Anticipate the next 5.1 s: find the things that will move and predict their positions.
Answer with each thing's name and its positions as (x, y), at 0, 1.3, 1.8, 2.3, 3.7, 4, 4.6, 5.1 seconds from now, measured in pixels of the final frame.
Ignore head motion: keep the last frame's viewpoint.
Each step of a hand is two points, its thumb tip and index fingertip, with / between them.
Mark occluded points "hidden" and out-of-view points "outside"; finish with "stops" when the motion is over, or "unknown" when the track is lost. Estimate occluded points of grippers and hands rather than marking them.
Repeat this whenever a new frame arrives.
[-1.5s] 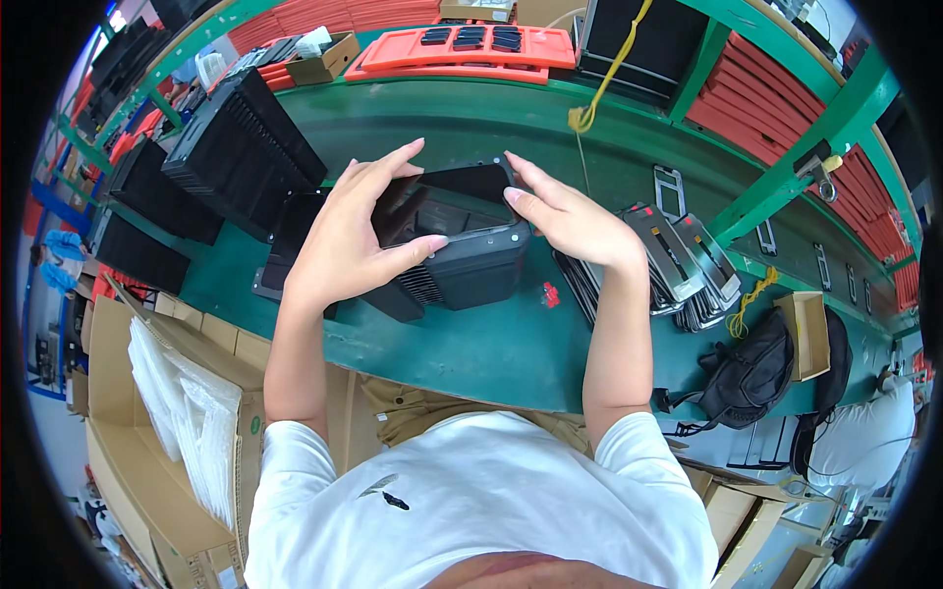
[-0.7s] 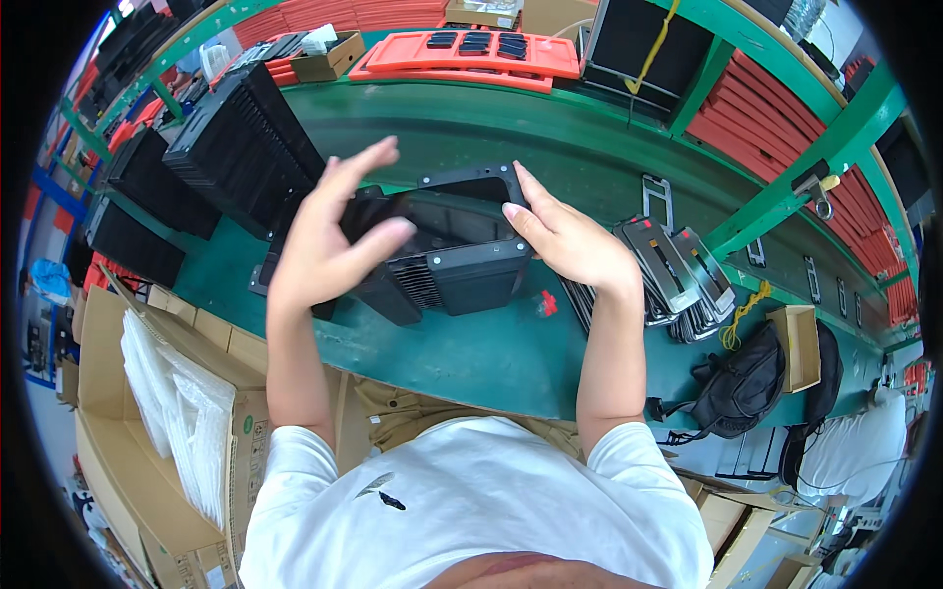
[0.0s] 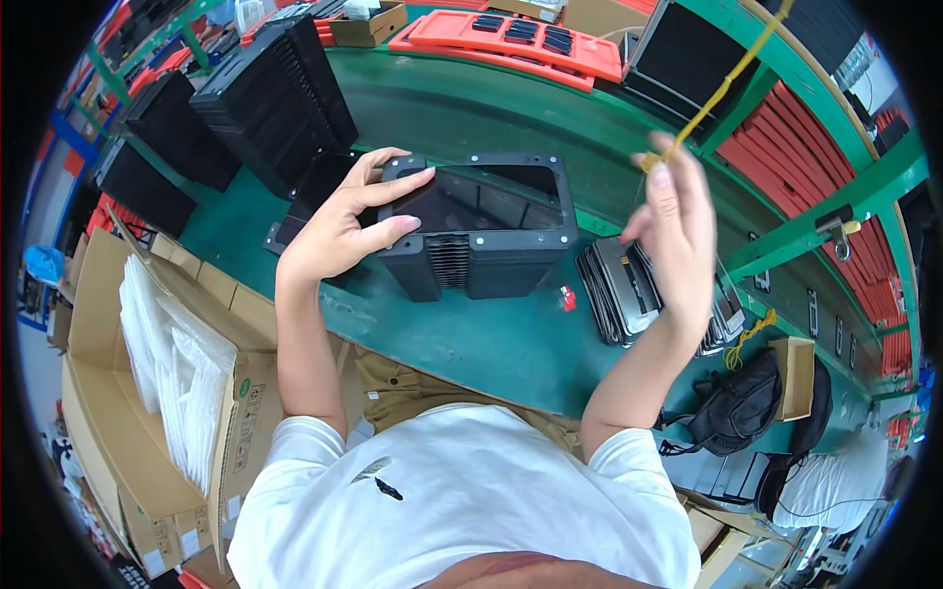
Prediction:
black fixture tray: (476, 203) (317, 202) (320, 199) (315, 201) stops
phone screen panel: (476, 202) (317, 202) (320, 196) (315, 198) stops
phone screen panel: hidden hidden hidden hidden hidden hidden (619, 294) (613, 273)
silver metal phone frame: hidden hidden (645, 217) (549, 155) (467, 202) (470, 203) stops
pick tool on yellow cord: (651, 162) (641, 183) (636, 150) stops
left hand: (408, 231)/(428, 175) (322, 241)/(286, 205) (323, 242)/(272, 198) (326, 247)/(271, 198) (436, 275)/(423, 161) (436, 277)/(422, 171) (440, 281)/(430, 201) (392, 348)/(407, 337)
right hand: (662, 167)/(644, 183) (662, 161)/(621, 160) (631, 187)/(639, 194) (566, 162)/(574, 158) (495, 204)/(519, 197) (504, 196)/(523, 194) (498, 209)/(515, 205) (615, 307)/(619, 288)

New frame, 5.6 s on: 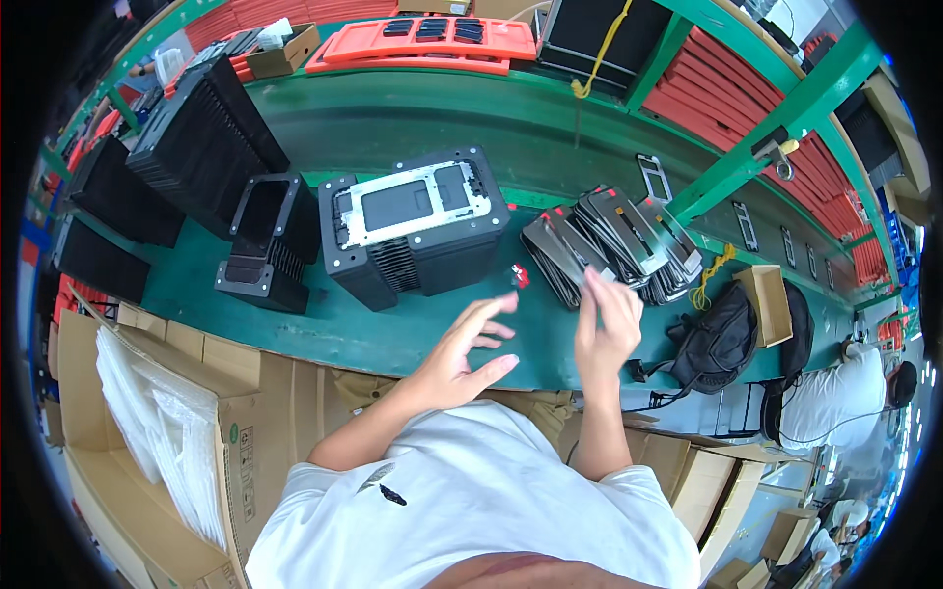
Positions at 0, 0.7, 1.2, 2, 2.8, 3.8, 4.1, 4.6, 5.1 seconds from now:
medium stack of black fixture trays: (417, 253) (417, 253) (417, 253) (417, 253) (417, 253) (417, 253) (417, 253) (438, 234) (443, 271)
phone screen panel: (586, 294) (461, 315) (417, 286) (431, 181) (410, 203) (410, 203) (410, 203) (428, 198) (447, 247)
pick tool on yellow cord: (579, 91) (579, 91) (579, 91) (579, 91) (579, 91) (425, 260) (413, 323) (491, 94) (491, 94)
left hand: (514, 364)/(515, 306) (460, 350)/(466, 305) (341, 324)/(418, 263) (417, 217)/(413, 124) (393, 230)/(382, 135) (340, 230)/(364, 186) (369, 280)/(368, 198) (405, 302)/(348, 214) (438, 359)/(337, 307)
right hand: (580, 293)/(581, 273) (528, 279)/(528, 284) (447, 339)/(425, 323) (492, 156)/(491, 150) (471, 188)/(484, 159) (421, 297)/(432, 292) (420, 353)/(424, 331) (596, 128)/(616, 110) (488, 213)/(467, 204)

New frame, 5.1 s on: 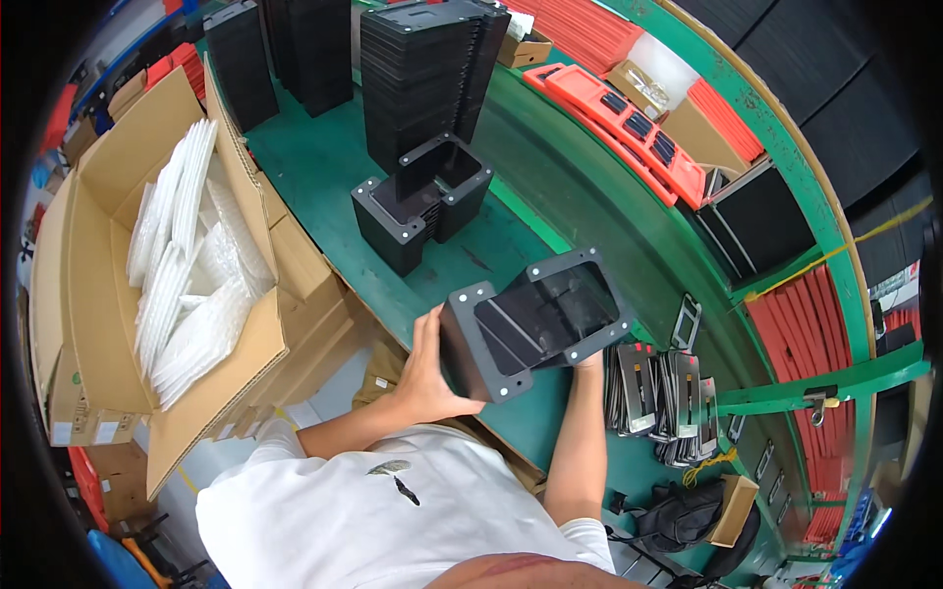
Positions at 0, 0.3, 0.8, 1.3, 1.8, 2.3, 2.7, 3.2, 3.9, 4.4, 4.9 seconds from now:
medium stack of black fixture trays: (530, 331) (536, 356) (487, 163) (423, 144) (435, 155) (440, 133) (469, 212) (476, 239) (334, 90) (324, 66) (323, 59)
short stack of black fixture trays: (423, 214) (423, 214) (423, 214) (428, 219) (432, 224) (436, 227) (432, 276) (433, 302) (347, 175) (340, 143) (333, 141)
phone screen panel: (545, 315) (553, 340) (554, 119) (438, 102) (443, 99) (443, 80) (491, 159) (507, 206) (317, 26) (326, 3) outside
left hand: (486, 399)/(441, 300) (497, 399)/(429, 305) (463, 236)/(340, 116) (440, 206)/(330, 132) (432, 224)/(323, 155) (407, 242)/(379, 191) (480, 322)/(437, 301) (449, 368)/(427, 320) (344, 166)/(314, 153) (302, 119)/(305, 136) (258, 118)/(268, 115)
right hand: (591, 311)/(577, 290) (597, 309)/(579, 280) (583, 126)/(554, 104) (534, 103)/(499, 105) (530, 125)/(496, 123) (503, 175)/(486, 166) (476, 239)/(474, 223) (447, 369)/(452, 339) (360, 213)/(387, 167) (369, 211)/(374, 181) (358, 210)/(359, 202)

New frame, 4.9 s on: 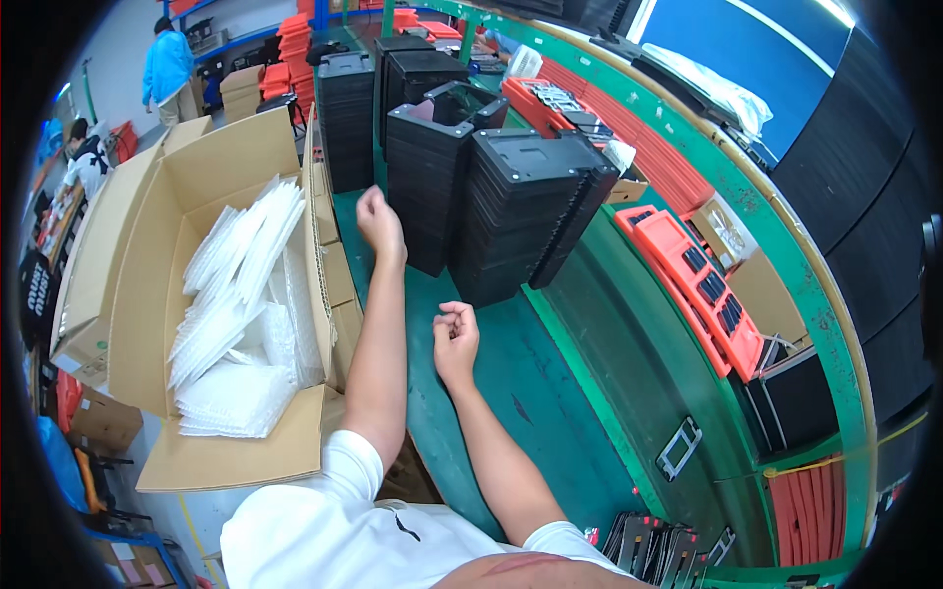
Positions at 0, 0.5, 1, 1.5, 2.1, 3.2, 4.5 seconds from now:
black cover block: (427, 65) (441, 66) (446, 66) (438, 66) (446, 67) (482, 63) (477, 100)
left hand: (368, 187)/(378, 186) (514, 12)/(490, 12) (440, 56)/(408, 81) (439, 57)/(403, 76) (447, 48)/(420, 67) (471, 32)/(462, 48) (494, 84)/(474, 56)
right hand: (438, 317)/(441, 310) (451, 316)/(455, 338) (432, 323)/(442, 339) (430, 326)/(437, 341) (431, 327)/(437, 341) (428, 322)/(432, 333) (421, 328)/(424, 332)

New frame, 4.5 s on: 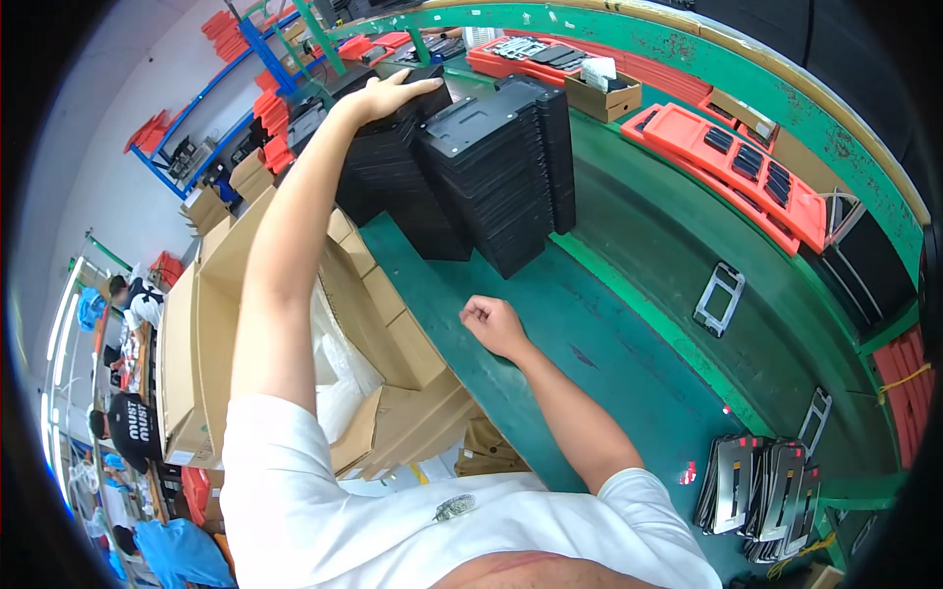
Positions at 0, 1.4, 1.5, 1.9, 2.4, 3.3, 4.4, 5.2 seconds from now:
tall stack of black fixture trays: (501, 174) (476, 154) (468, 153) (491, 167) (534, 212) (519, 227) (522, 234) (665, 328)
phone screen panel: (731, 483) (731, 483) (731, 483) (731, 483) (731, 483) (731, 483) (731, 483) (736, 463)
silver metal phone frame: (718, 297) (718, 297) (718, 297) (687, 279) (689, 274) (518, 158) (509, 162) (687, 272)
black cover block: (405, 100) hidden hidden (387, 95) stops
left hand: (413, 78)/(390, 63) (566, 193)/(593, 161) (564, 187)/(587, 157) (563, 213)/(566, 186) (601, 326)/(604, 295) (557, 305)/(477, 286) (531, 323)/(453, 270) (594, 403)/(574, 315)
right hand: (461, 316)/(465, 318) (631, 324)/(631, 322) (673, 284)/(672, 277) (697, 267)/(696, 263) (709, 261)/(720, 259) (523, 130)/(532, 124) (619, 206)/(588, 210) (715, 489)/(734, 466)

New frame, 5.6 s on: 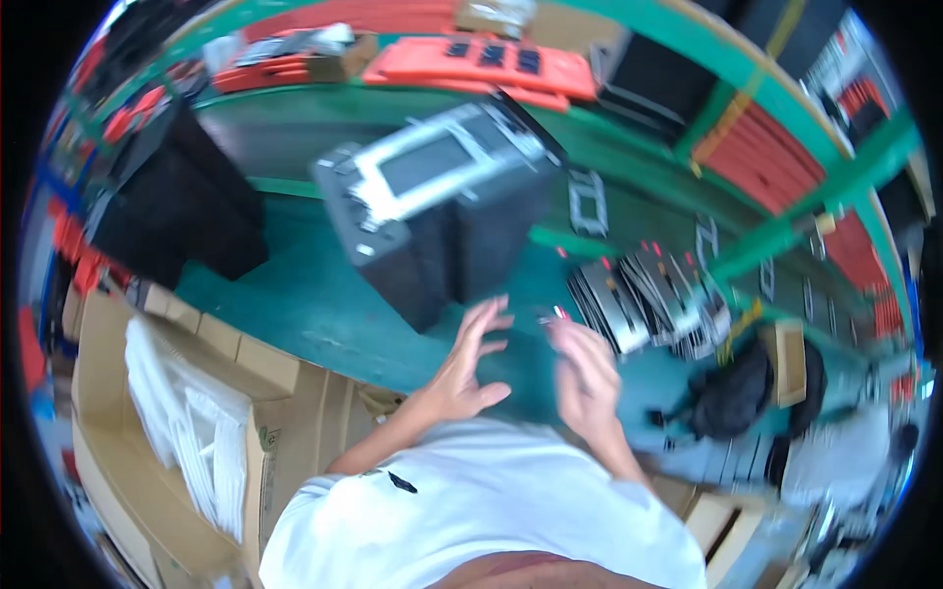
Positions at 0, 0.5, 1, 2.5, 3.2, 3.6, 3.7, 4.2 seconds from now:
phone screen panel: (567, 336) (510, 365) (491, 349) (470, 122) (443, 144) stops
pick tool on yellow cord: (698, 156) (698, 156) (698, 156) (698, 156) (698, 156) (698, 156) (698, 156) (627, 198)
left hand: (510, 390)/(494, 314) (522, 400)/(506, 316) (503, 382)/(513, 340) (455, 159)/(428, 61) (441, 178)/(399, 71) (378, 182)/(357, 92) (357, 203)/(346, 130) (352, 200)/(376, 157)
right hand: (558, 360)/(555, 327) (516, 358)/(517, 342) (538, 343)/(539, 344) (527, 152)/(522, 92) (515, 187)/(513, 122) (517, 183)/(518, 121) (517, 180)/(519, 122) (631, 206)/(631, 197)

